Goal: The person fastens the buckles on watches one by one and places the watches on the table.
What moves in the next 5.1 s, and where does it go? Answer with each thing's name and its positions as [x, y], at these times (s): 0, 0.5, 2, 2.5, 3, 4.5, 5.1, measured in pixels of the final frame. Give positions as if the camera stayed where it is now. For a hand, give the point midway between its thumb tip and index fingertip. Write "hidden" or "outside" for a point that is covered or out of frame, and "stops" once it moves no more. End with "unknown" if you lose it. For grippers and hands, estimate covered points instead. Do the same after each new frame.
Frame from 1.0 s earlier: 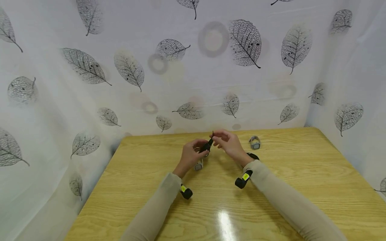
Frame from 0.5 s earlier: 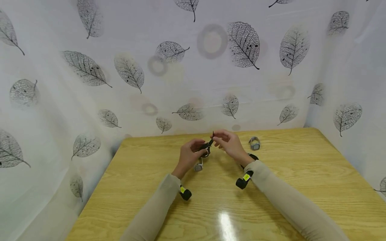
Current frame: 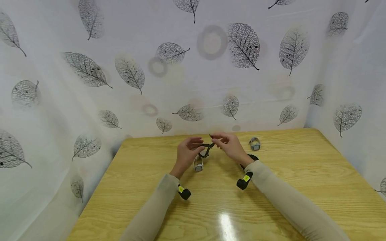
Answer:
right hand: [211, 138] [208, 143] [207, 142] [208, 142] [209, 143] [208, 147] [207, 148]

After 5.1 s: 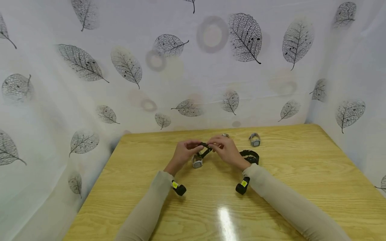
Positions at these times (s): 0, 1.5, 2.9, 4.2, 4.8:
black round-faced watch: [204, 149] [204, 147] [205, 149] [205, 148] [201, 140]
left hand: [203, 145] [202, 143] [203, 143] [203, 144] [197, 136]

